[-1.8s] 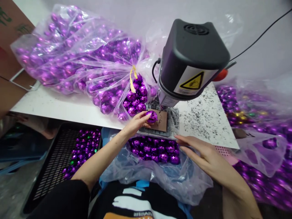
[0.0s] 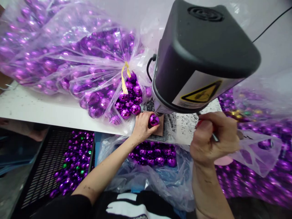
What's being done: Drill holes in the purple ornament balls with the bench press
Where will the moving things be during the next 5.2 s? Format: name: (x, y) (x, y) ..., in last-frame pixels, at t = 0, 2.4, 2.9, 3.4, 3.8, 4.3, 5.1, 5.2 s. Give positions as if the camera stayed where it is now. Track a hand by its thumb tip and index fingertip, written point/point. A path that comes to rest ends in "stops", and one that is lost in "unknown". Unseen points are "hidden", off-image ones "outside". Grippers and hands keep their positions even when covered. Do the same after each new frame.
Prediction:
purple ornament ball: (154, 120) (139, 149) hidden hidden hidden hidden hidden hidden
purple ornament ball: hidden hidden (136, 109) (150, 120) (154, 119) stops
drill press lever with red grip: (206, 127) hidden hidden hidden (234, 71) (222, 95) (205, 129) (204, 130)
left hand: (157, 124)/(155, 115) (143, 156)/(142, 140) (138, 114)/(138, 104) (155, 126)/(151, 114) (158, 123)/(155, 113) stops
right hand: (202, 123)/(197, 118) (260, 60)/(212, 73) unknown

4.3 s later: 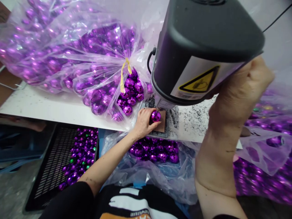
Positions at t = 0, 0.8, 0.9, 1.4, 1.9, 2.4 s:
purple ornament ball: (156, 116) (155, 117) (155, 117) (155, 117) (156, 117) (152, 125)
drill press lever with red grip: (225, 90) (205, 122) (205, 123) (199, 124) (189, 124) (241, 78)
left hand: (160, 122)/(157, 111) (160, 122)/(157, 111) (159, 122)/(157, 111) (160, 121)/(157, 110) (160, 122)/(157, 112) (159, 133)/(155, 118)
right hand: (244, 47)/(216, 71) (195, 118)/(195, 112) (192, 118)/(195, 112) (188, 120)/(189, 116) (183, 120)/(183, 116) (254, 49)/(217, 81)

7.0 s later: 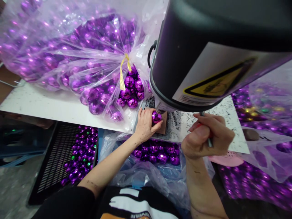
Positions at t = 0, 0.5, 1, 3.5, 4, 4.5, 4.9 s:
purple ornament ball: hidden hidden hidden (140, 121) (141, 123) (149, 124) (152, 117)
drill press lever with red grip: (205, 130) (191, 129) (273, 70) hidden hidden hidden (273, 55)
left hand: (161, 120)/(156, 112) (161, 120)/(156, 112) (161, 122)/(155, 112) (137, 116)/(145, 114) (134, 117)/(144, 114) (154, 131)/(150, 116) (157, 124)/(154, 110)
right hand: (194, 127)/(197, 117) (184, 125)/(184, 119) (285, 40)/(227, 77) outside/(239, 73) unknown

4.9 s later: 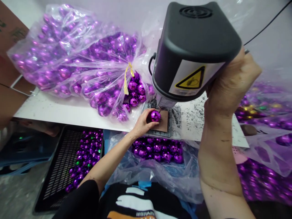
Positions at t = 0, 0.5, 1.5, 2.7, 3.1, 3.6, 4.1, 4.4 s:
drill press lever with red grip: (235, 61) (234, 61) (202, 118) (189, 121) (238, 73) (234, 65) (227, 68) (227, 68)
left hand: (160, 122)/(156, 110) (163, 122)/(160, 111) (163, 123)/(160, 112) (162, 122)/(158, 112) (162, 122)/(158, 111) (152, 147)/(150, 130) (147, 131)/(141, 119) (146, 132)/(140, 119)
right hand: (244, 37)/(212, 68) (245, 33)/(216, 68) (198, 115)/(197, 108) (184, 120)/(184, 112) (234, 60)/(210, 81) (238, 48)/(216, 71) unknown

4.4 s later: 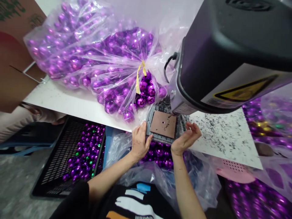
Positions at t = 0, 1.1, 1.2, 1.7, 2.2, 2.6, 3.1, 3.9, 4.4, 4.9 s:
purple ornament ball: hidden hidden hidden hidden (139, 104) (147, 97) (152, 115) (165, 122) stops
drill press lever with red grip: (270, 79) (270, 79) (270, 79) (270, 79) (270, 79) (270, 79) (270, 79) (270, 79) (267, 75) (262, 105)
left hand: (151, 135)/(146, 121) (150, 97)/(149, 86) (152, 96)/(153, 82) (130, 121)/(126, 109) (139, 108)/(138, 98) (147, 97)/(147, 92) (150, 113)/(154, 109) (169, 126)/(166, 114) stops
right hand: (190, 132)/(192, 124) (185, 134)/(185, 129) (185, 134)/(184, 129) (188, 136)/(186, 131) (189, 137)/(185, 133) (194, 140)/(190, 137) (207, 137)/(202, 132) outside unknown

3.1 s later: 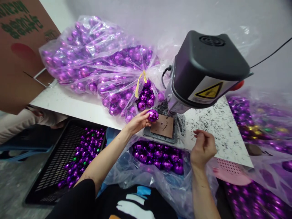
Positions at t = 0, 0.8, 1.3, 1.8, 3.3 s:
purple ornament ball: (152, 116) (163, 123) stops
drill press lever with red grip: (236, 85) (236, 85) (235, 83) (235, 104) (195, 132)
left hand: (151, 114)/(154, 111) (168, 127)/(165, 116) stops
right hand: (201, 134)/(197, 131) (267, 105)/(256, 95) (261, 63)/(242, 69) (236, 89)/(219, 97) (189, 126)/(191, 121)

